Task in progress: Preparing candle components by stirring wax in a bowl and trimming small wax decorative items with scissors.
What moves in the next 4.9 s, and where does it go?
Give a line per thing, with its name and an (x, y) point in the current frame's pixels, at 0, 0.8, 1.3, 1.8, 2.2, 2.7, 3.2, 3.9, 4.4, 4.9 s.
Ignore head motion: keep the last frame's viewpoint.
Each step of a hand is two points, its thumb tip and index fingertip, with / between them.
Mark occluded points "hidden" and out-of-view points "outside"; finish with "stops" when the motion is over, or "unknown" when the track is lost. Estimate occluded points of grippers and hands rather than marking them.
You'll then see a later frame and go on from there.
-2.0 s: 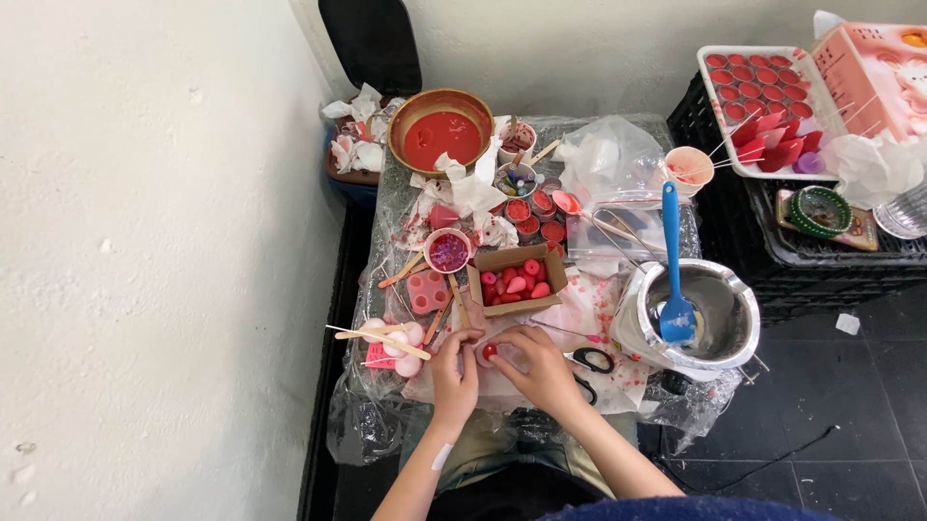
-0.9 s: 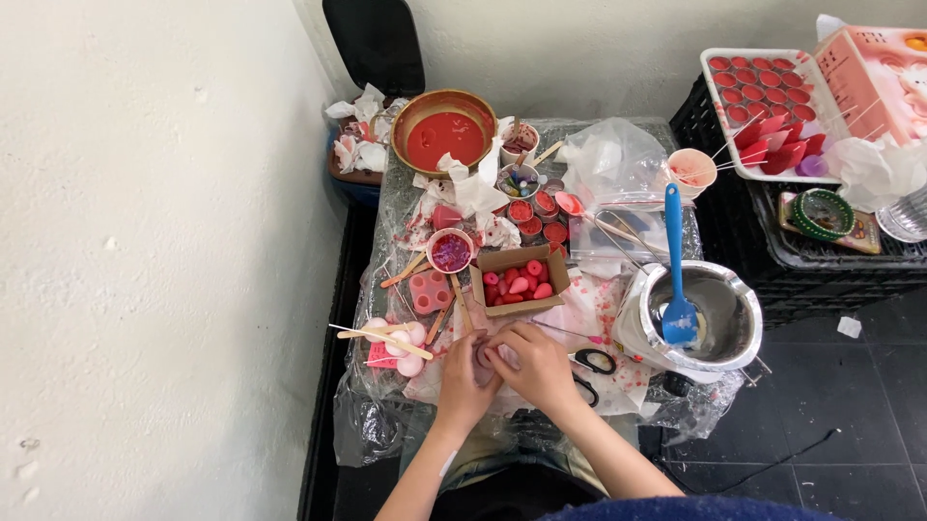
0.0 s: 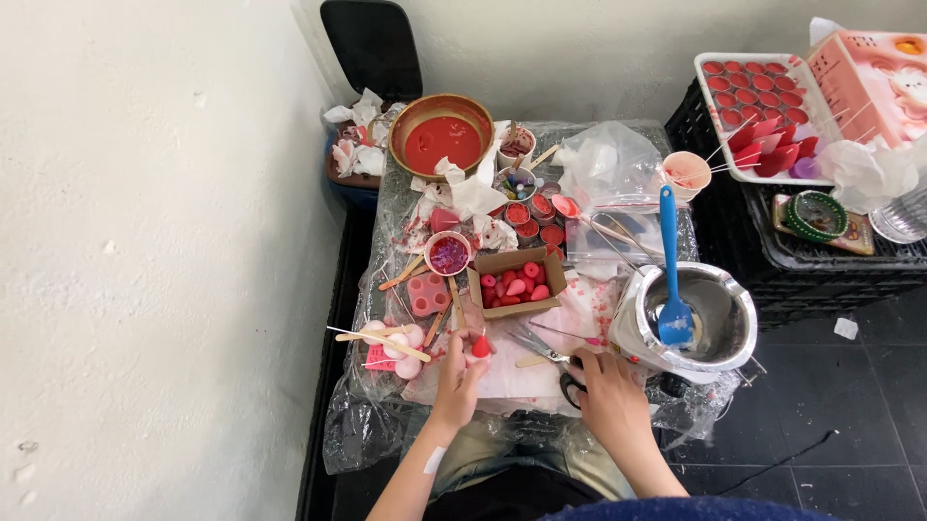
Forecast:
black-handled scissors: (556, 359) (545, 373) (534, 376) (533, 374) (540, 374) (537, 379) (537, 377) (539, 382) (544, 377) (548, 368)
left hand: (485, 361)/(482, 338) (483, 347)/(483, 345) (491, 357)/(490, 354) (495, 359)/(493, 357) (494, 355)/(493, 353) (500, 362)/(497, 357) (502, 362)/(497, 358) (502, 364)/(499, 359) (502, 362)/(497, 356) (491, 355)/(491, 353)
right hand: (574, 390)/(578, 355) (545, 406)/(545, 367) (539, 412)/(536, 377) (541, 410)/(539, 378) (539, 408)/(541, 378) (537, 414)/(537, 380) (537, 415)/(545, 385) (536, 423)/(539, 384) (539, 416)/(548, 383) (544, 397)/(559, 363)

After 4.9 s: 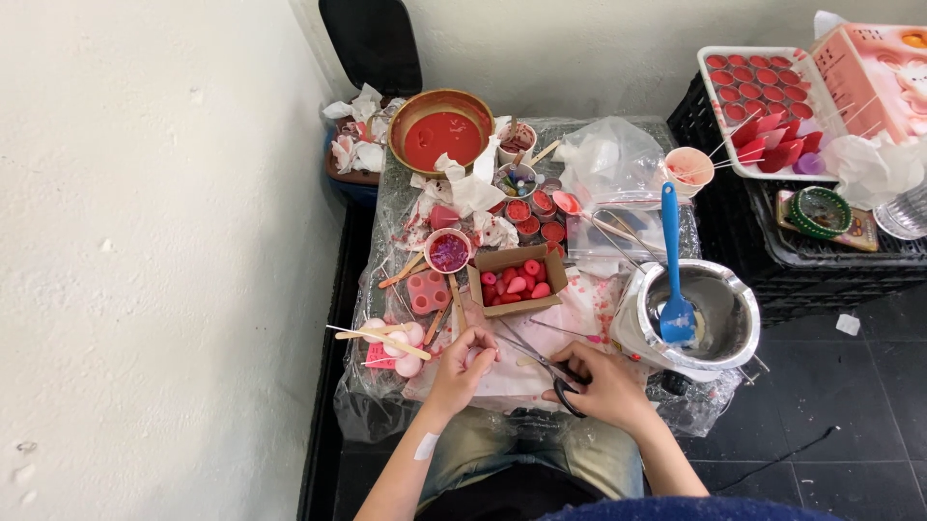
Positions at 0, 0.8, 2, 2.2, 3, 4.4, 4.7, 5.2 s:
small pink candle with red strawberry top: (477, 357) (485, 365) (486, 365) (487, 364) (481, 361) (498, 362) (500, 356) (504, 351)
black-handled scissors: (549, 368) (537, 375) (534, 373) (535, 372) (553, 356) (577, 374) stops
left hand: (492, 353)/(492, 351) (504, 368)/(499, 348) (505, 369)/(498, 345) (505, 368)/(498, 348) (492, 374)/(487, 344) (509, 382)/(495, 334) (509, 373)/(490, 334) (506, 370)/(490, 330)
right hand: (545, 396)/(560, 361) (535, 415)/(538, 379) (532, 420)/(538, 374) (532, 416)/(540, 374) (556, 382)/(557, 351) (508, 369)/(508, 354) (522, 358)/(517, 338) (517, 371)/(516, 337)

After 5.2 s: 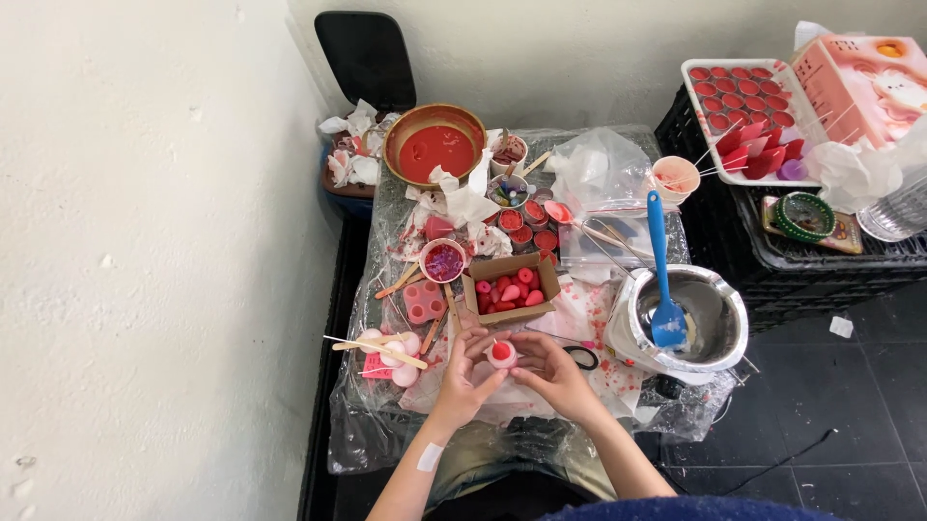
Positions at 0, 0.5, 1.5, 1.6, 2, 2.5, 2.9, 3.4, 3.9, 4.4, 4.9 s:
small pink candle with red strawberry top: (501, 353) (512, 357) (521, 350) (516, 349) (494, 343) (504, 334) (524, 317) (560, 331) (545, 324) stops
left hand: (503, 372)/(487, 333) (500, 363)/(502, 349) (520, 377)/(507, 335) (521, 371)/(510, 338) (485, 358)/(487, 331) (489, 341)/(497, 322) (493, 337)/(491, 342) (485, 360)/(480, 331) (500, 365)/(500, 351) (507, 363)/(503, 350) (449, 314)/(448, 301)
right hand: (514, 373)/(513, 340) (522, 371)/(518, 343) (543, 351)/(521, 336) (538, 350)/(515, 339) (526, 360)/(528, 358) (502, 356)/(501, 318) (518, 332)/(523, 299) (549, 341)/(565, 315) (536, 336)/(552, 308) (531, 345)/(545, 314) (534, 346)/(550, 313)

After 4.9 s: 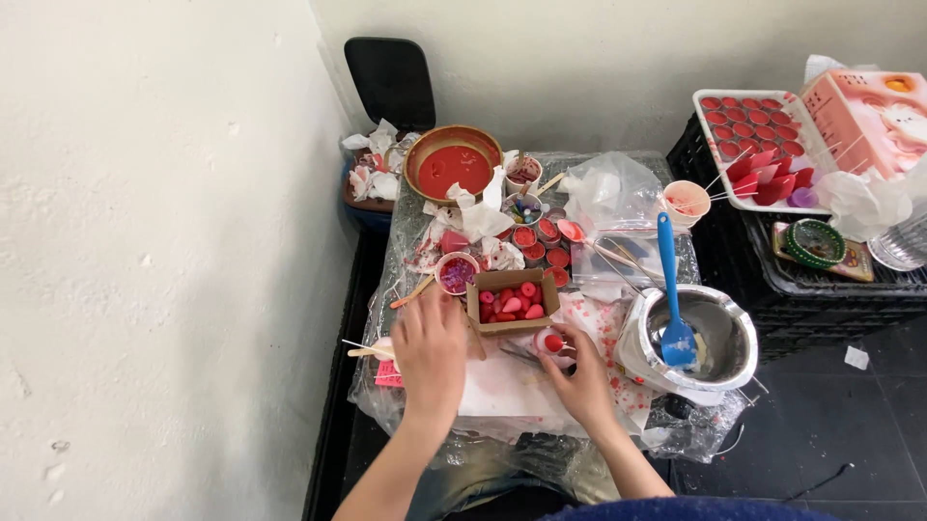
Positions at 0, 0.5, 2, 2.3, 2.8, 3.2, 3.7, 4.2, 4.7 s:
small pink candle with red strawberry top: (550, 342) (559, 322) (552, 262) stops
left hand: (458, 321)/(458, 308) (497, 334)/(487, 314) (483, 353)/(488, 325) (473, 395)/(470, 386) (398, 382)/(384, 358) (399, 377)/(396, 352) (404, 377)/(384, 347) (410, 375)/(394, 351) (412, 374)/(397, 350)
right hand: (540, 357)/(557, 326) (549, 330)/(570, 302) (560, 289)/(558, 262) (525, 315)/(529, 280) (437, 374)/(441, 360) (433, 370)/(432, 362) (442, 368)/(436, 363) (417, 395)/(425, 362) (425, 395)/(429, 359)

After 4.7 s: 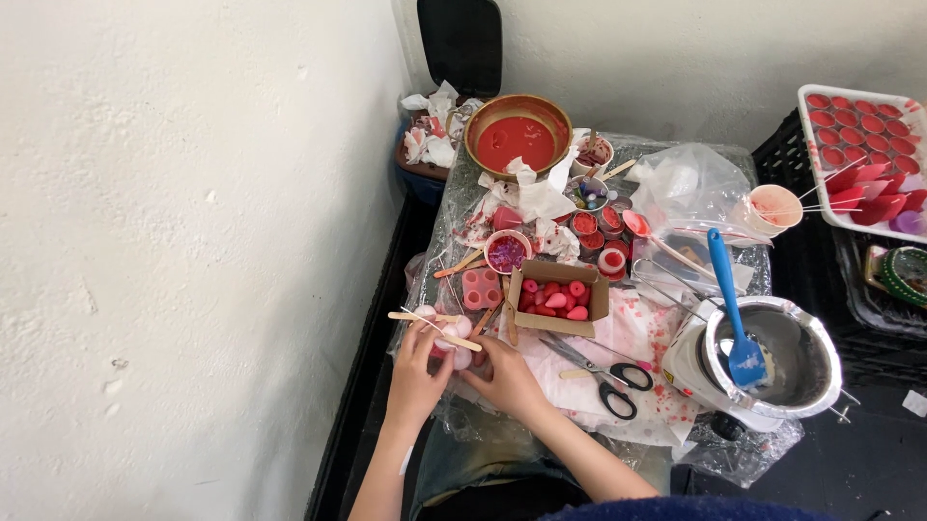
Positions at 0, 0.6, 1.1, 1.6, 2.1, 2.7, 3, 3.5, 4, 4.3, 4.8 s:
pale pink candle with long wick: (461, 357) (496, 360) (526, 353) (539, 356) (542, 350) (543, 353) (545, 353) (545, 352) (536, 352) (531, 352) (542, 355)
left hand: (451, 352)/(440, 326) (443, 356)/(433, 328) (444, 360)/(416, 326) (542, 375)/(531, 337) (536, 363)/(539, 337) (541, 366)/(541, 336) (543, 368)/(542, 335) (541, 367)/(541, 335) (521, 352)/(540, 334) (517, 348)/(539, 332) (524, 349)/(548, 336)
right hand: (462, 375)/(469, 339) (498, 378)/(506, 347) (530, 374)/(535, 346) (545, 374)/(549, 353) (555, 370)/(561, 355) (559, 366)/(558, 356) (561, 366)/(559, 358) (564, 365)/(575, 367) (585, 362)/(582, 352) (585, 351)/(591, 349) (559, 366)/(569, 354)

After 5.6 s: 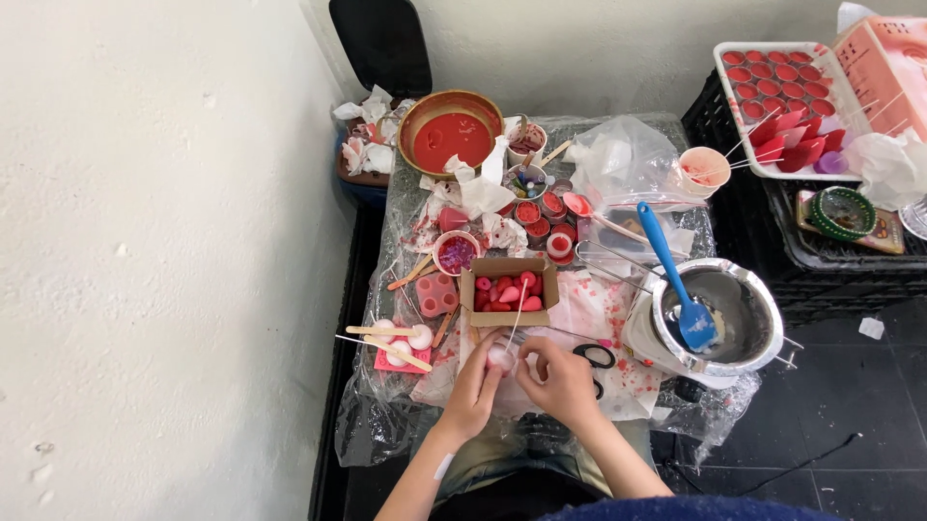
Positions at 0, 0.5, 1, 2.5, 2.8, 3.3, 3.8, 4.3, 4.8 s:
pale pink candle with long wick: (500, 359) (501, 361) (496, 364) (480, 330) (492, 329) (484, 337) (483, 335) (493, 328) (496, 326)
pink wax strawberry: (532, 304) (532, 304) (532, 304) (508, 308) (509, 313) hidden hidden hidden hidden
left hand: (499, 368)/(498, 335) (511, 378)/(499, 347) (508, 374)/(492, 339) (479, 340)/(469, 308) (489, 340)/(486, 310) (478, 347)/(474, 318) (483, 347)/(475, 318) (488, 340)/(485, 309) (485, 334)/(493, 304)
right hand: (519, 365)/(523, 351) (545, 350)/(547, 345) (548, 340)/(553, 328) (519, 317)/(508, 301) (515, 322)/(512, 304) (518, 297)/(518, 281) (513, 311)/(507, 305) (521, 301)/(517, 293) (508, 325)/(508, 293)

